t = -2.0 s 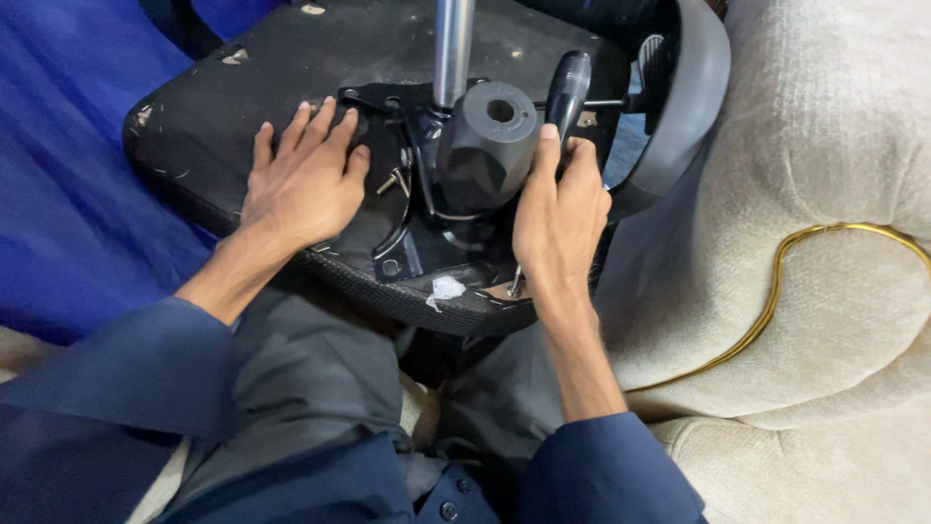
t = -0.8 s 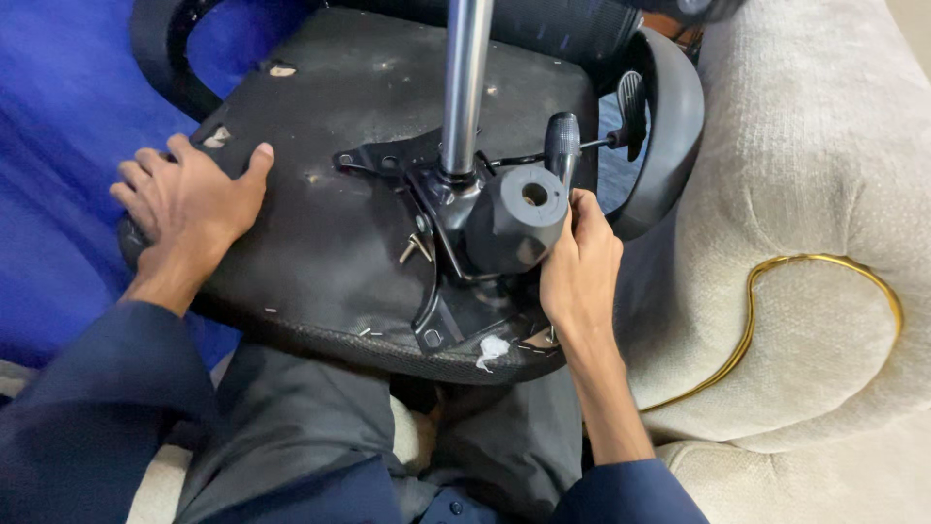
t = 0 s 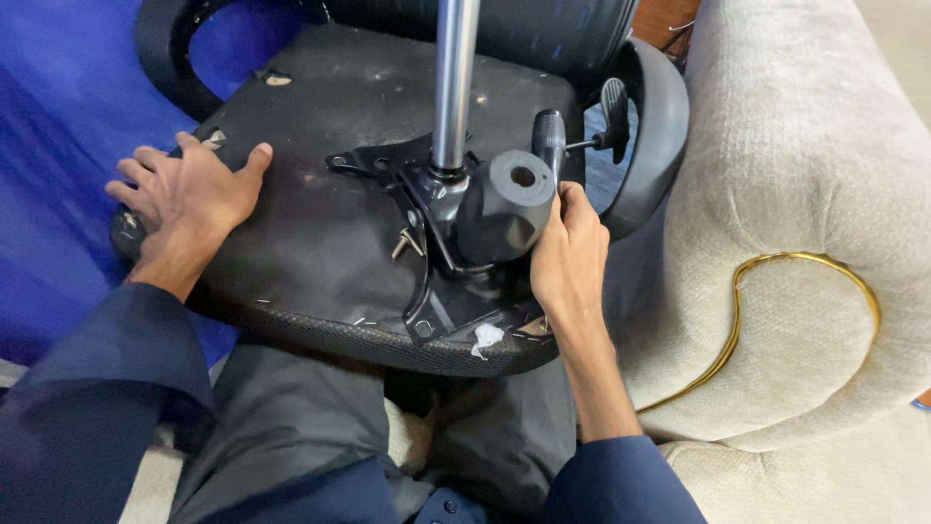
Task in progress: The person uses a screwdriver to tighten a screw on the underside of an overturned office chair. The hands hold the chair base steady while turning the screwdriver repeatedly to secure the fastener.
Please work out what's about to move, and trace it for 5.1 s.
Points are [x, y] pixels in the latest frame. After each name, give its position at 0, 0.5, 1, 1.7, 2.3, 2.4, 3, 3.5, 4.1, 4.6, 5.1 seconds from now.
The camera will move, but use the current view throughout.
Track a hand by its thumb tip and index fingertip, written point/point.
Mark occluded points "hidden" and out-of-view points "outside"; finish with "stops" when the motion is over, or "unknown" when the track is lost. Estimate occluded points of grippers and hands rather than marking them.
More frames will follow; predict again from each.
black-handled screwdriver: [548, 175] [546, 175] [547, 177] [581, 185] [606, 196] [606, 188] [598, 190] [589, 189] [591, 188] [598, 195] [580, 197]
black office chair: [386, 175] [373, 190] stops
left hand: [264, 152]/[180, 140] [425, 202]/[367, 166] [444, 223]/[373, 172] [434, 234]/[416, 202] [555, 335]/[559, 297] [558, 325]/[560, 287] [560, 325]/[565, 276] [562, 314]/[564, 285] [550, 303]/[564, 274] [554, 318]/[557, 296] [561, 300]/[575, 270]
right hand: [556, 182]/[547, 186] [546, 180]/[544, 193] [545, 175]/[548, 188] [574, 184]/[554, 181] [607, 202]/[576, 184] [600, 205]/[570, 188] [588, 206]/[582, 186] [579, 215]/[581, 185] [584, 210]/[585, 184] [572, 216]/[569, 194] [582, 214]/[576, 184]

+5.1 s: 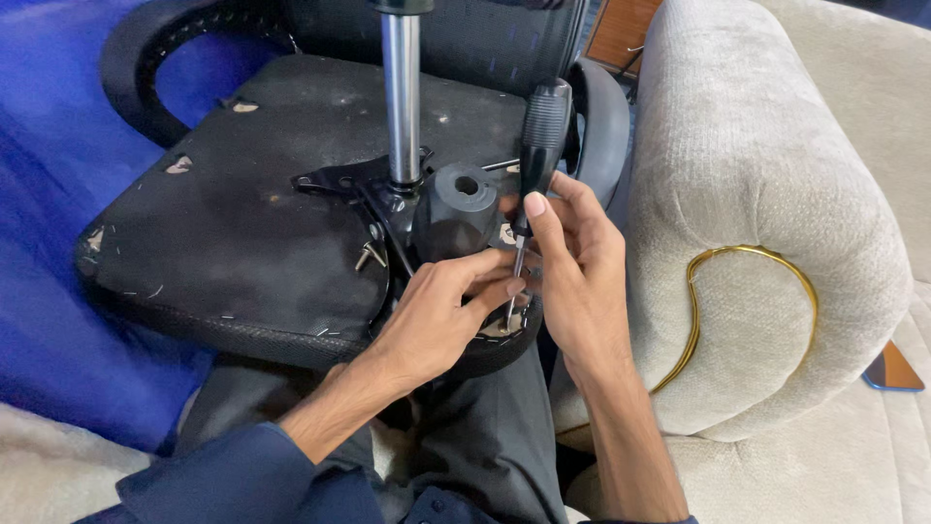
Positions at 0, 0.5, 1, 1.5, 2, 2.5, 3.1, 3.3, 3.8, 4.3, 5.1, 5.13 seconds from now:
black-handled screwdriver: [532, 185] [539, 185] [522, 191] [522, 190] [518, 190] [532, 191] [547, 205] [535, 201] [531, 204] [520, 200] [529, 203] [529, 200]
left hand: [521, 282]/[534, 256] [523, 289]/[519, 270] [518, 273]/[531, 266] [522, 286]/[518, 274] [507, 281]/[515, 260] [522, 287]/[525, 262] [535, 301]/[528, 280] [529, 297]/[532, 281] [525, 296]/[521, 281] [518, 290]/[523, 275] stops
right hand: [534, 199]/[529, 175] [528, 203]/[548, 171] [536, 196]/[515, 177] [516, 212]/[535, 173] [507, 205]/[529, 174] [534, 196]/[527, 180] [537, 192]/[562, 165] [545, 192]/[533, 188] [503, 197]/[525, 193] [540, 178]/[527, 188] [542, 200]/[540, 178] [542, 199]/[535, 179]

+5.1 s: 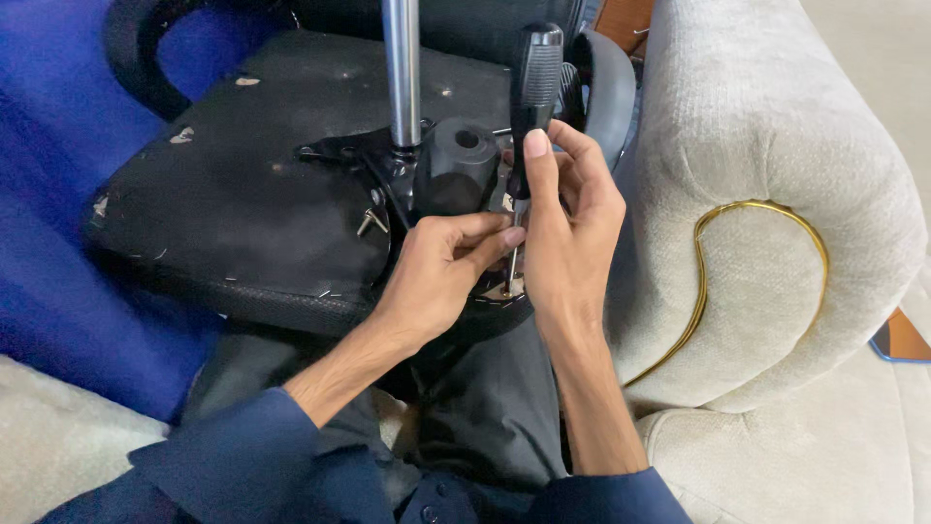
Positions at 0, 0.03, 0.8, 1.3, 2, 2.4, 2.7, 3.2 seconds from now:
left hand: [516, 235]/[525, 228] [517, 234]/[526, 227] [518, 210]/[504, 245] [516, 236]/[516, 215] [532, 237]/[530, 234] [522, 233]/[539, 228] [526, 239]/[529, 224] [516, 230]/[532, 220]
right hand: [539, 138]/[538, 123] [539, 138]/[533, 124] [529, 138]/[512, 150] [536, 148]/[517, 126] [506, 155]/[510, 154] [520, 138]/[490, 166] [500, 142]/[497, 141] [527, 130]/[496, 145]

